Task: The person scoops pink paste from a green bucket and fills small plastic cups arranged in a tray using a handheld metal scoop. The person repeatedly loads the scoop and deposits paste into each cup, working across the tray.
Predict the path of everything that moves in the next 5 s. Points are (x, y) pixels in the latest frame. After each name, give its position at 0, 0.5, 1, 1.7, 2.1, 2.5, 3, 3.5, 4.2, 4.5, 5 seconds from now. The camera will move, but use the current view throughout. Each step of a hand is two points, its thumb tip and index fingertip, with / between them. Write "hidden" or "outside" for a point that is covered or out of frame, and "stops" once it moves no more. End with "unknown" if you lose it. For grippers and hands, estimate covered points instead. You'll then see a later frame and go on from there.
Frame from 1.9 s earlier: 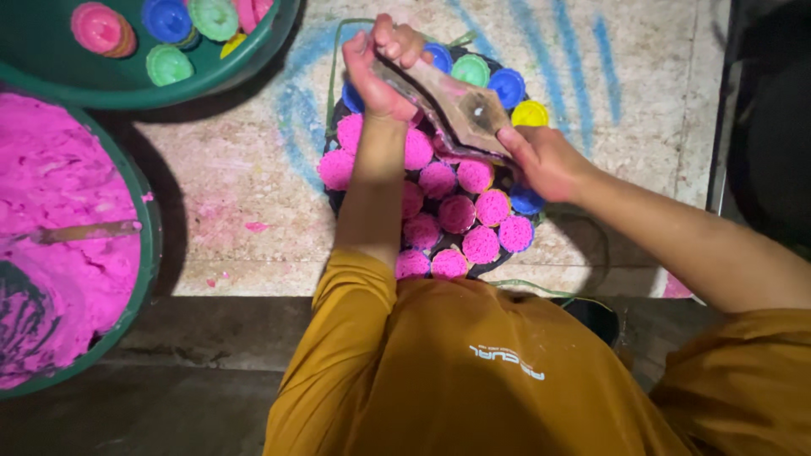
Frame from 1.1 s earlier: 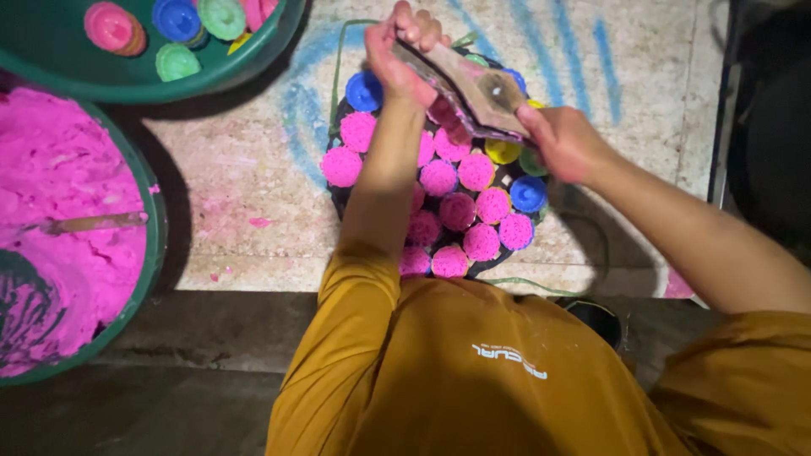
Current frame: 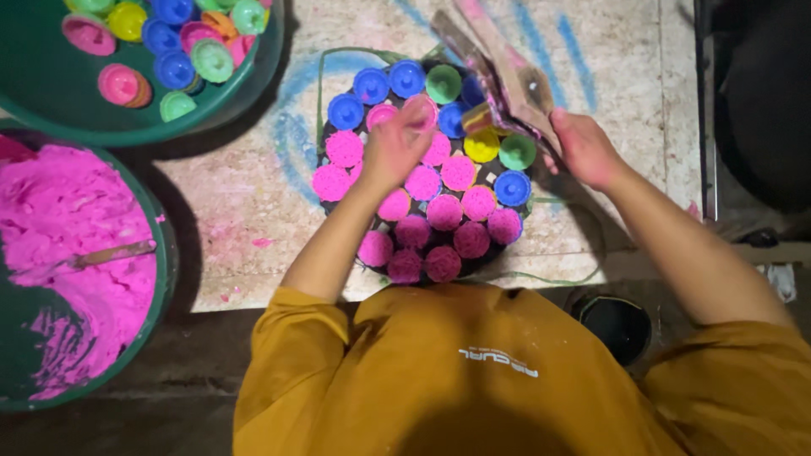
wooden paste press with brass nozzle: (509, 84) (499, 110) (495, 114) (503, 108) (551, 88) (590, 138) (566, 175) (279, 287) outside outside outside
left hand: (421, 112)/(426, 89) (428, 35)/(440, 60) (429, 42)/(435, 64) (444, 91)/(455, 101) (459, 142)/(461, 94) (451, 155)/(462, 138) (475, 282)/(485, 177) outside/(141, 403) outside outside outside/(46, 447)
right hand: (557, 109)/(543, 152) (545, 116)/(557, 157) (533, 122)/(543, 149) (549, 128)/(553, 150) (584, 121)/(566, 143) (625, 187)/(580, 187) (600, 216)/(557, 275) (341, 342)/(333, 339) outside outside outside

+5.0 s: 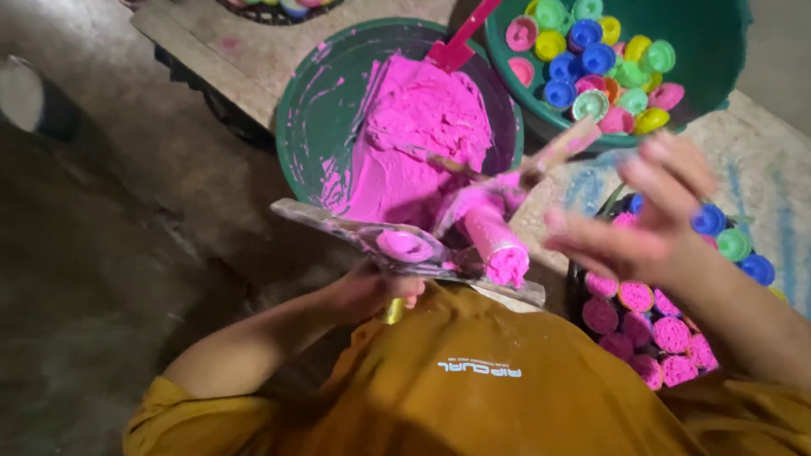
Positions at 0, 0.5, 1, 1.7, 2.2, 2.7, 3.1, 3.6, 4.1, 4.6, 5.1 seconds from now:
wooden paste press with brass nozzle: (418, 241) (374, 224) (312, 184) (324, 177) (363, 204) (345, 206) (304, 189) (333, 193) (337, 190) (313, 149) (326, 143)
wooden-handled spatula: (446, 163) (446, 163) (447, 149) (432, 217) (443, 189) (423, 215) (464, 185) (417, 213) (396, 210) (387, 189) (394, 185)
left hand: (418, 289)/(423, 281) (372, 254)/(375, 245) (333, 191)/(329, 184) (348, 176)/(342, 170) (382, 208)/(358, 155) (342, 191)/(351, 155) (330, 180)/(321, 142) (353, 193)/(326, 141) (357, 184)/(330, 128) (342, 153)/(282, 95) (340, 145)/(270, 85)
right hand: (541, 237)/(540, 218) (518, 190)/(490, 160) (475, 156)/(466, 139) (449, 233)/(422, 212) (458, 214)/(459, 202) (442, 228)/(429, 199) (516, 220)/(481, 186) (450, 230)/(418, 197) (415, 219)/(399, 187) (409, 222)/(396, 188) (425, 231)/(416, 201)

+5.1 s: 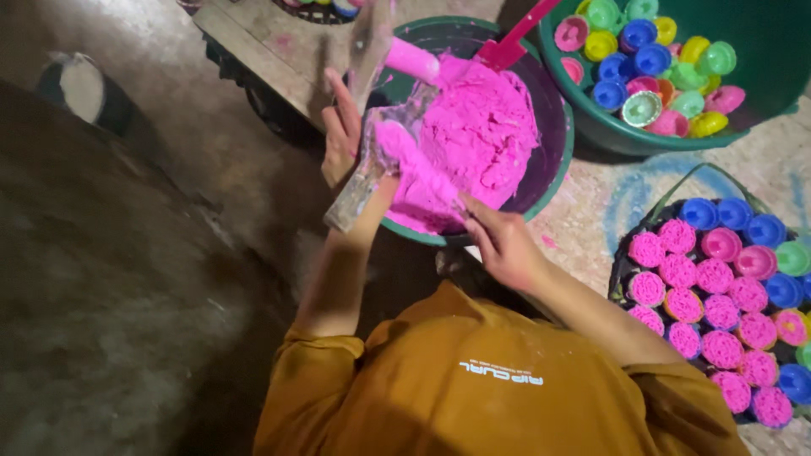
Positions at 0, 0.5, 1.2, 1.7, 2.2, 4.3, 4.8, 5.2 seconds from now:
wooden paste press with brass nozzle: (380, 137) (306, 101) (728, 316) outside outside outside (800, 352) (778, 345)
wooden-handled spatula: (433, 180) (456, 173) (425, 181) stops
round tray of small colored cups: (720, 304) (720, 304) (720, 304) (720, 304) (720, 304) hidden outside outside
left hand: (393, 139)/(329, 81) (340, 108)/(313, 79) (690, 306)/(711, 295) outside (668, 300)/(671, 278) unknown
right hand: (475, 223)/(465, 193) (503, 217)/(486, 178) outside outside outside outside outside/(784, 408) outside/(775, 420)

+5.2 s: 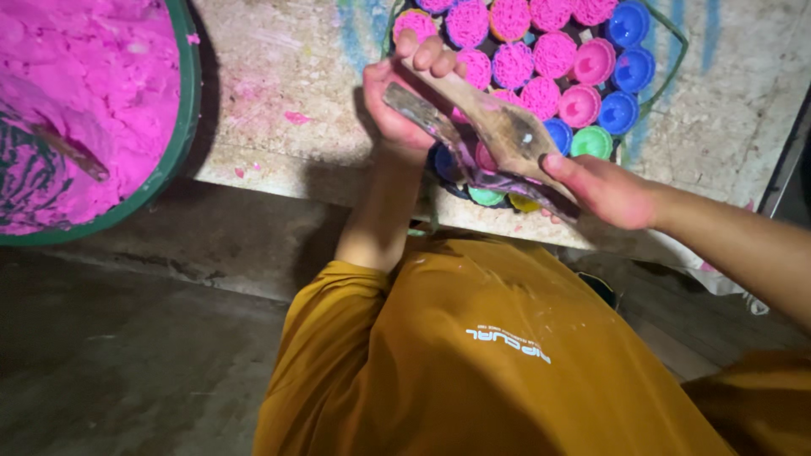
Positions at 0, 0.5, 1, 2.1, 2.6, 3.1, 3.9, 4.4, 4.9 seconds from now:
wooden paste press with brass nozzle: (501, 137) (495, 133) (491, 128) (528, 115) (560, 133) (559, 122) (568, 111) (583, 100) (502, 140)
left hand: (381, 65)/(404, 53) (378, 44)/(402, 41) (385, 32)/(411, 33) (440, 159)/(438, 111) (466, 10)/(519, 30) (474, 2)/(505, 35) outside/(517, 22) (488, 130)/(491, 91) (401, 47)/(424, 57)
right hand: (552, 158)/(544, 199) (538, 157)/(533, 192) (542, 149)/(537, 189) (593, 155)/(551, 170) (620, 152)/(586, 194) (601, 150)/(591, 168) (614, 142)/(605, 164) (633, 147)/(597, 161) (556, 139)/(549, 190)

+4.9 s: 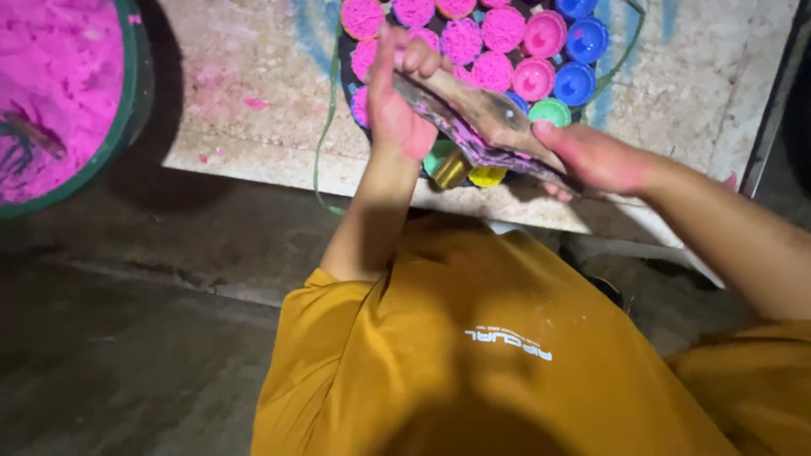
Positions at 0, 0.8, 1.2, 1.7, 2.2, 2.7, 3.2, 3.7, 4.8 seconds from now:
wooden paste press with brass nozzle: (484, 127) (442, 120) (456, 97) (477, 85) (546, 107) (570, 112) (439, 335) (275, 453) outside
left hand: (377, 35)/(401, 45) (339, 51)/(354, 77) (356, 29)/(377, 50) (414, 116)/(412, 91) (409, 193)/(422, 166) (411, 182)/(426, 145) (477, 372)/(506, 327) outside/(262, 428) outside
right hand: (540, 124)/(536, 177) (487, 129)/(503, 142) (507, 108)/(525, 117) (531, 106)/(528, 128) (592, 153)/(543, 150) (607, 177)/(552, 168) (509, 318)/(528, 269) (354, 429)/(380, 364) outside

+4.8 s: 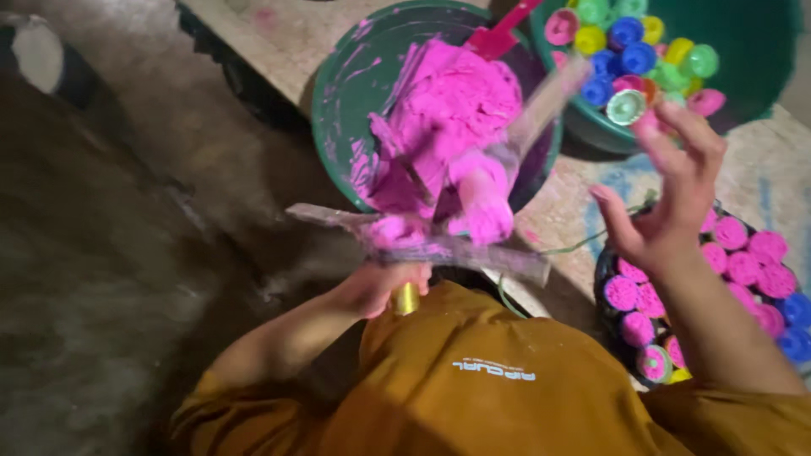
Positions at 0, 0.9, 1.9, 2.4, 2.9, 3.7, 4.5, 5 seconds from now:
wooden paste press with brass nozzle: (424, 228) (374, 102) (420, 107) (419, 105) (431, 92) (437, 92) (276, 104) (303, 103)
wooden-handled spatula: (408, 171) hidden hidden hidden hidden hidden (406, 136) (386, 95)
left hand: (427, 266)/(442, 248) (388, 153)/(432, 103) (447, 141)/(487, 93) (443, 142)/(488, 96) (446, 131)/(500, 86) (462, 131)/(510, 75) (311, 108)/(317, 98) (336, 115)/(321, 101)
right hand: (587, 186)/(642, 128) (619, 191)/(575, 176) (502, 235)/(525, 220) (547, 239)/(564, 242) (755, 292)/(742, 282) (604, 243)/(618, 244) (429, 159)/(431, 140) (387, 98)/(398, 101)

